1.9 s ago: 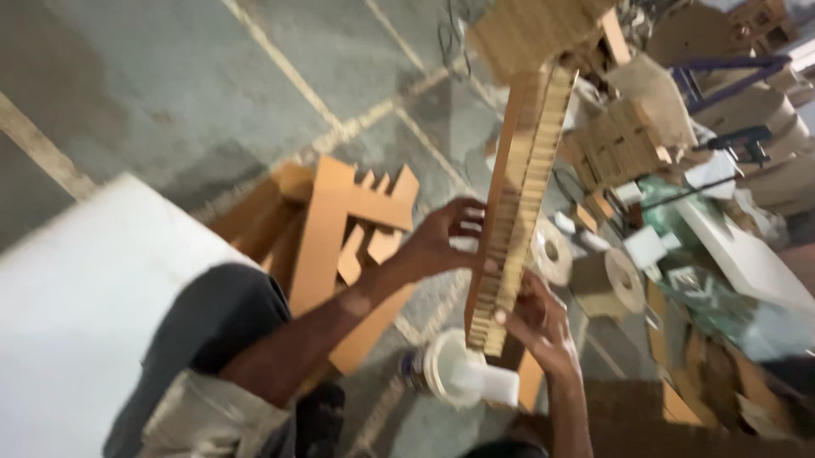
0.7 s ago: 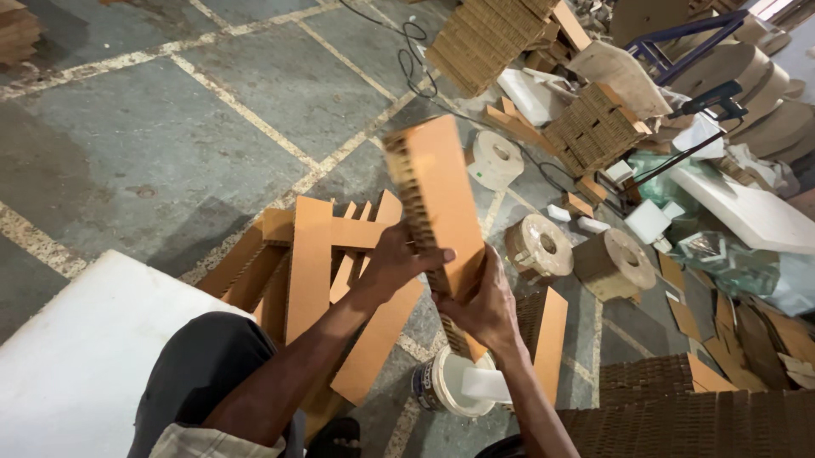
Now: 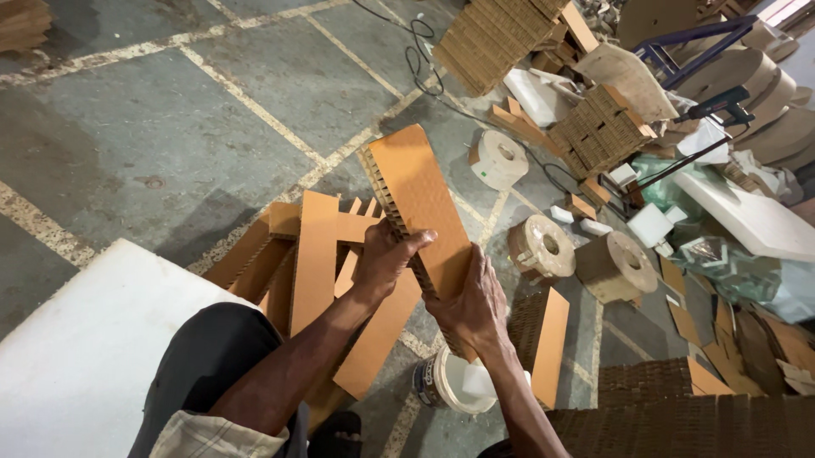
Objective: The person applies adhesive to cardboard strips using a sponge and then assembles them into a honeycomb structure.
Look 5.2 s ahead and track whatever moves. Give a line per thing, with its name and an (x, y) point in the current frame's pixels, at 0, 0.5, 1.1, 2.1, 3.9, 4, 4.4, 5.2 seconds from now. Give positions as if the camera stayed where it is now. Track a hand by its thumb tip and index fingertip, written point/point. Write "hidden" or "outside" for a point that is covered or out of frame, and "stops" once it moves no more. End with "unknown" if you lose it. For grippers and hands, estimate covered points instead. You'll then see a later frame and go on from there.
glued honeycomb cardboard block: (424, 232) (386, 205) (409, 221) (642, 181) outside outside outside hidden
left hand: (429, 236)/(429, 227) (383, 216)/(377, 210) (392, 226)/(388, 225) (387, 211)/(383, 207) unknown
right hand: (427, 298)/(479, 244) (389, 275)/(437, 220) (414, 296)/(457, 242) (577, 271)/(651, 245) outside outside outside (532, 439)/(548, 430)

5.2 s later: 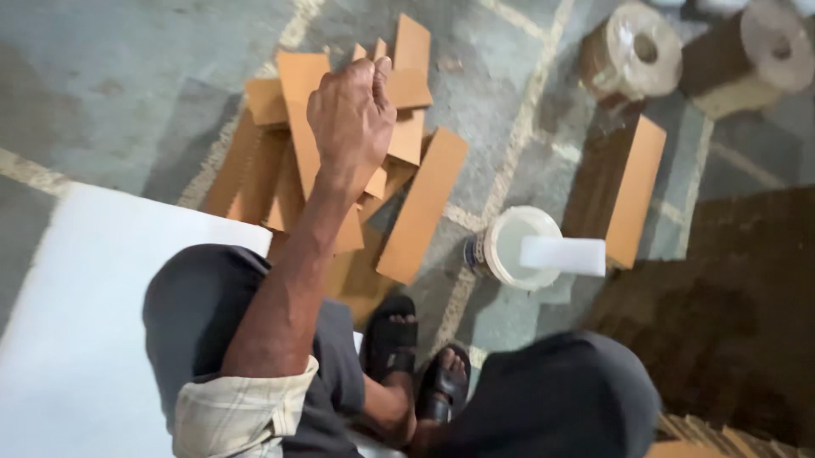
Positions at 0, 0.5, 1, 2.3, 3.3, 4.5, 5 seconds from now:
orange honeycomb cardboard strip: (312, 153) (312, 153) (304, 153) (465, 208) (411, 156) (454, 169) (453, 165)
white foam sponge: (563, 254) (563, 254) (563, 254) (563, 254) (543, 231) (575, 230) (557, 224)
left hand: (378, 70)/(372, 82) (308, 113)/(281, 94) (302, 145)/(253, 115) (464, 203)/(484, 145) (388, 149)/(383, 53) (408, 208)/(408, 90) (412, 211)/(406, 78)
right hand: (594, 268)/(614, 258) (576, 188)/(567, 184) (620, 210)/(622, 193) (506, 161)/(504, 164) (543, 233)/(569, 228) (578, 231)/(591, 230) (566, 223)/(575, 217)

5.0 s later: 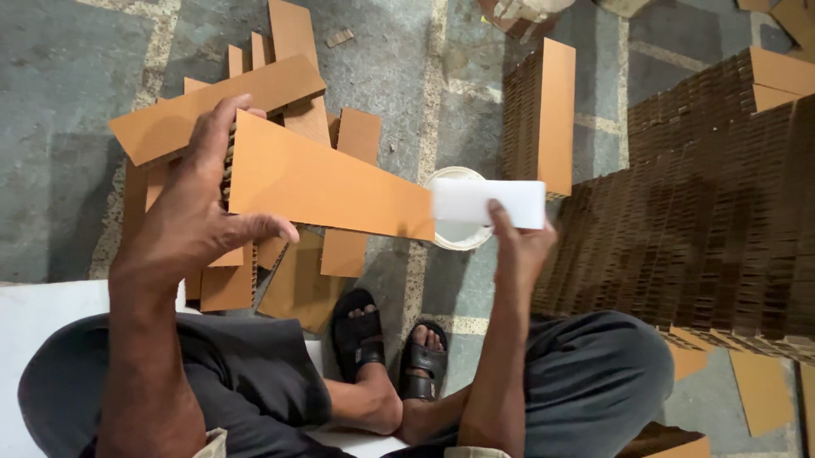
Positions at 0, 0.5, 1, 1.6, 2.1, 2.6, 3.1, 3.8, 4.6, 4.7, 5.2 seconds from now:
orange honeycomb cardboard strip: (329, 184) (316, 173) (310, 160) (317, 157) (329, 163) (329, 169) (320, 166) (326, 174) (317, 172) stops
white foam sponge: (489, 202) (448, 203) (383, 184) (404, 215) (476, 232) (461, 229) (403, 208) (476, 197) (464, 188) (482, 187) (497, 193)
left hand: (298, 245)/(246, 98) (270, 208)/(240, 85) (273, 203)/(240, 77) (270, 192)/(236, 77) (276, 191)/(240, 79) (278, 206)/(240, 91) (276, 207)/(230, 91) (268, 204)/(222, 93) (260, 200)/(222, 87) (261, 203)/(220, 90) (262, 208)/(219, 76)
right hand: (495, 201)/(505, 192) (438, 208)/(467, 191) (382, 199)/(390, 184) (398, 226)/(409, 222) (468, 233)/(475, 227) (454, 238)/(466, 224) (396, 220)/(409, 195) (465, 200)/(477, 188) (449, 200)/(474, 180) (469, 203)/(484, 189) (487, 200)/(498, 192)

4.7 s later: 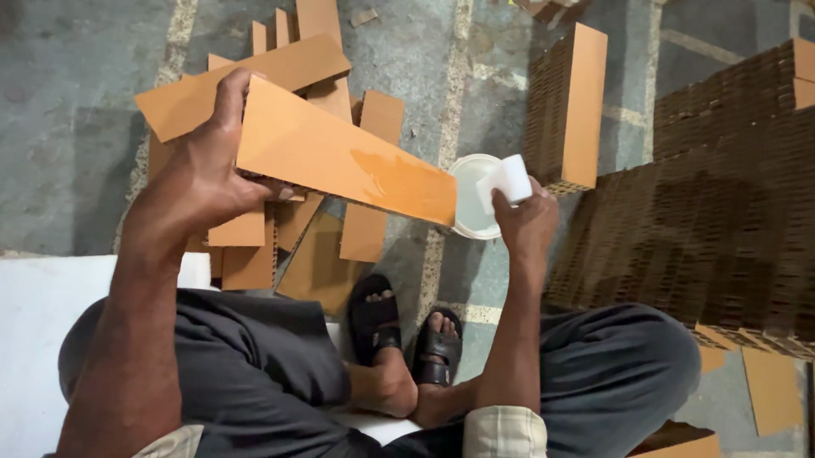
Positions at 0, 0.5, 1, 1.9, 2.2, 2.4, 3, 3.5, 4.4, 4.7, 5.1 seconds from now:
orange honeycomb cardboard strip: (344, 160) (343, 156) (337, 155) (333, 158) (326, 161) (324, 161) (327, 159) (318, 165) (325, 158) stops
white foam sponge: (507, 181) (527, 188) (528, 191) (461, 166) (399, 116) (437, 145) (495, 185) (482, 182) (486, 227) (481, 230) (472, 232)
left hand: (286, 191)/(249, 72) (288, 197)/(250, 57) (281, 181)/(232, 59) (272, 189)/(245, 60) (273, 186)/(241, 58) (279, 182)/(246, 60) (278, 182)/(245, 62) (287, 179)/(241, 64) (283, 178)/(238, 61) (277, 182)/(232, 59) (264, 179)/(234, 56)
right hand: (491, 196)/(506, 182) (513, 195)/(524, 186) (520, 193)/(526, 196) (464, 167)/(469, 163) (403, 124)/(411, 122) (433, 153)/(443, 144) (484, 188)/(495, 183) (476, 183)/(486, 176) (475, 236)/(490, 219) (470, 237)/(479, 217) (468, 240)/(470, 219)

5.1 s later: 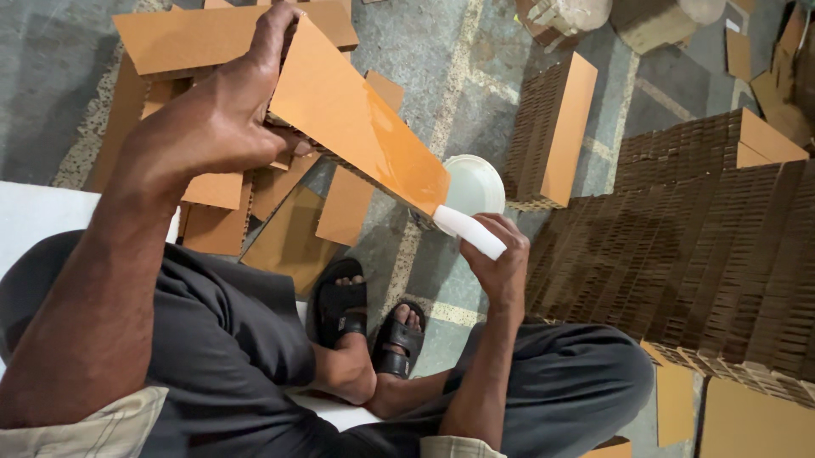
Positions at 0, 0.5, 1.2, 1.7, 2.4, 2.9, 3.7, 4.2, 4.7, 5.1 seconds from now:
orange honeycomb cardboard strip: (360, 125) (358, 120) (357, 124) (351, 120) (320, 93) (348, 124) (370, 116) (366, 118) (364, 117) (375, 122)
white foam sponge: (470, 230) (457, 205) (476, 200) (478, 188) (388, 120) (482, 200) (472, 177) (451, 176) (447, 173) (485, 195)
left hand: (284, 133)/outside (290, 134)/outside (301, 142)/outside (287, 139)/outside (297, 142)/(287, 1) (287, 134)/outside (301, 120)/outside (294, 123)/outside (296, 121)/outside (311, 134)/outside
right hand: (465, 237)/(471, 217) (448, 215)/(463, 192) (465, 206)/(480, 189) (466, 196)/(482, 187) (380, 140)/(394, 135) (475, 202)/(483, 200) (465, 180)/(472, 175) (446, 182)/(454, 181) (438, 179)/(446, 172) (476, 198)/(486, 197)

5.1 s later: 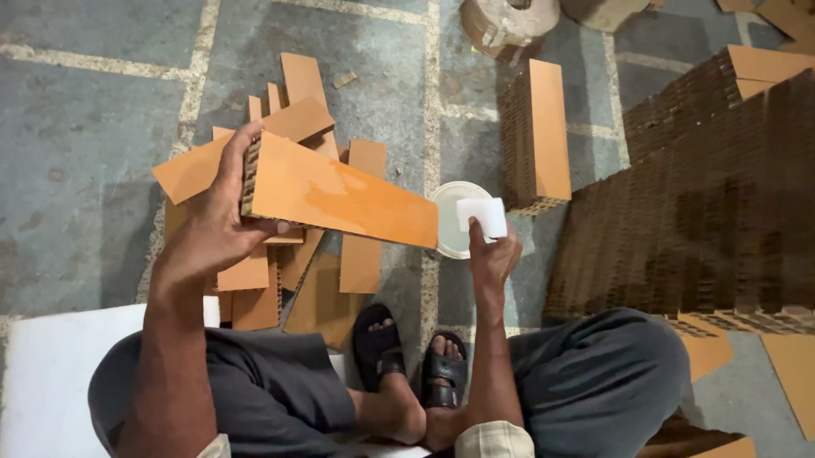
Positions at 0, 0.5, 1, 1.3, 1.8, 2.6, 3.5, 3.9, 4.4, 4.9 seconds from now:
orange honeycomb cardboard strip: (339, 197) (336, 198) (339, 196) (336, 197) (341, 202) (336, 199) (321, 210) (322, 205) (336, 218) (316, 203)
white foam sponge: (481, 215) (471, 213) (515, 196) (494, 226) (513, 236) (517, 233) (449, 214) (463, 227) (371, 155) (435, 205)
left hand: (294, 224)/(262, 125) (302, 233)/(263, 131) (305, 233)/(266, 131) (303, 231)/(265, 131) (300, 232)/(256, 123) (310, 225)/(256, 121) (304, 229)/(258, 128) (305, 229)/(253, 126) (311, 226)/(259, 125) (296, 226)/(256, 127)
right hand: (474, 221)/(484, 216) (461, 220)/(475, 216) (502, 199)/(518, 194) (486, 228)/(500, 221) (522, 235)/(515, 236) (527, 233)/(519, 231) (450, 214)/(458, 209) (466, 230)/(470, 227) (370, 159)/(380, 160) (428, 218)/(448, 210)

